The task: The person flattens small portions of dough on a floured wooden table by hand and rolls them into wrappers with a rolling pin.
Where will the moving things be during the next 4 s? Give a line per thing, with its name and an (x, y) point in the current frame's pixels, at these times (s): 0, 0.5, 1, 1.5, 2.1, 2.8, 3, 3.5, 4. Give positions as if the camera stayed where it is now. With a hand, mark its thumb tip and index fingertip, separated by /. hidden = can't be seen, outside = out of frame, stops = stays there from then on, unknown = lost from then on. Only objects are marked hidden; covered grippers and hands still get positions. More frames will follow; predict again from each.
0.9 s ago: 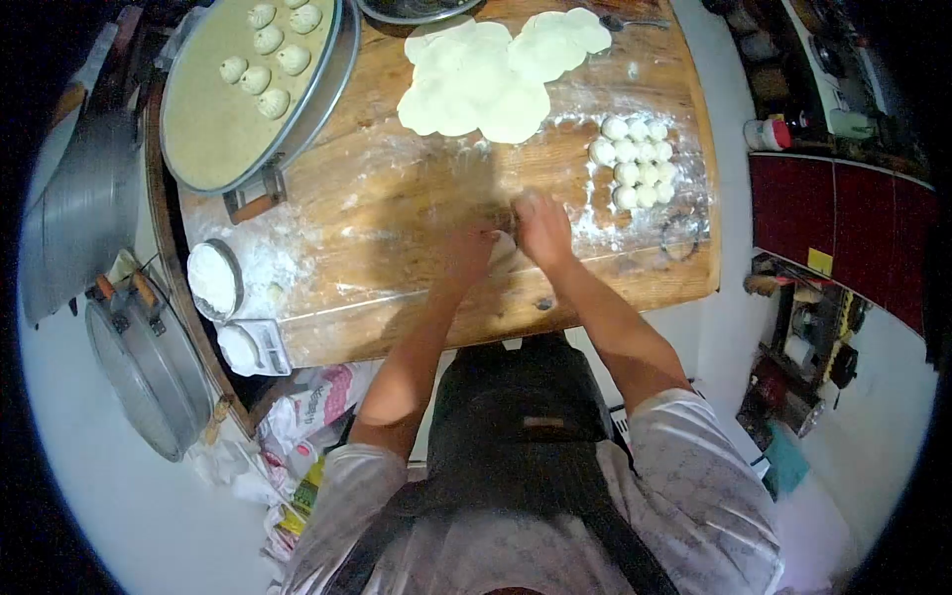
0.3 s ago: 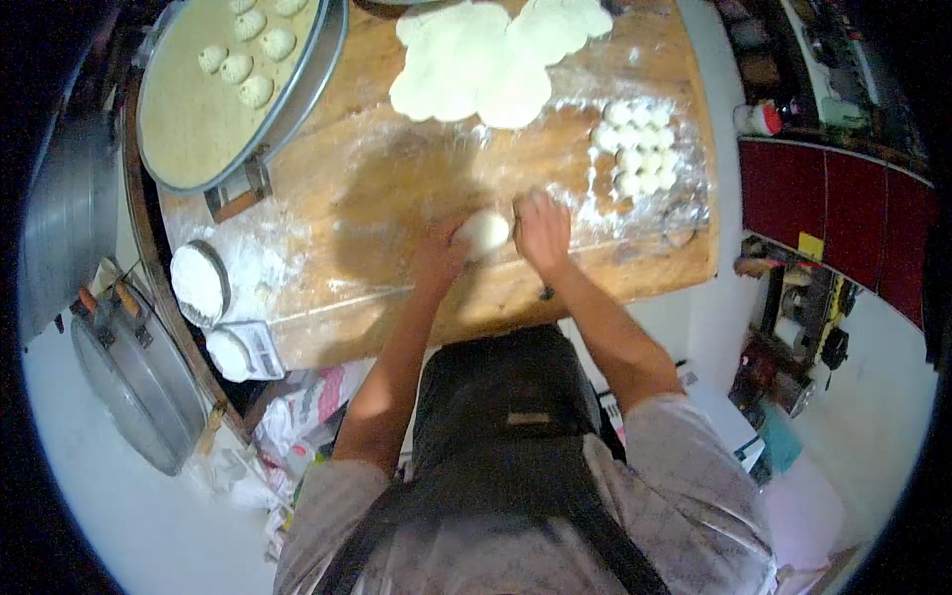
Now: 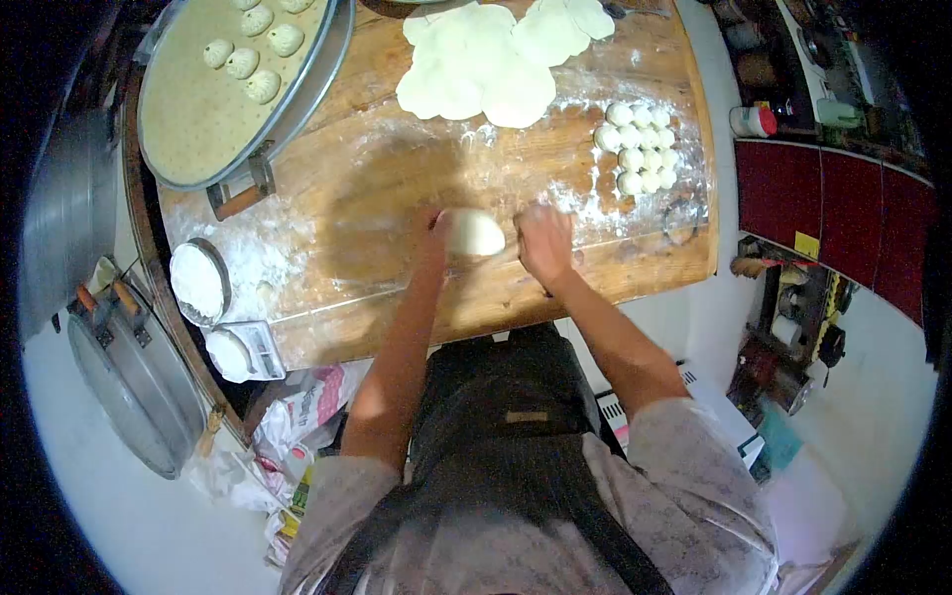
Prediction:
flat round dough wrapper: (473, 232) (457, 242) (514, 153) hidden hidden hidden hidden hidden hidden
wooden rolling pin: (513, 238) (495, 247) hidden hidden (518, 264) (534, 270) (534, 249) (544, 195) (526, 189)
small dough ball: (607, 137) (607, 137) (607, 137) (605, 140) (524, 180) (525, 210) (526, 213) (529, 219) (512, 215)
left hand: (458, 223)/(454, 208) (437, 234)/(431, 218) (490, 143)/(489, 131) (609, 155)/(621, 135) (543, 189)/(535, 169) (551, 212)/(541, 186) (557, 204)/(552, 160) (527, 215)/(527, 194) (511, 203)/(509, 199)
right hand: (521, 224)/(521, 222) (510, 219)/(507, 213) (510, 228)/(511, 225) (530, 245)/(525, 224) (532, 262)/(532, 258) (542, 261)/(536, 246) (553, 249)/(551, 236) (555, 183)/(559, 179) (541, 164)/(543, 157)

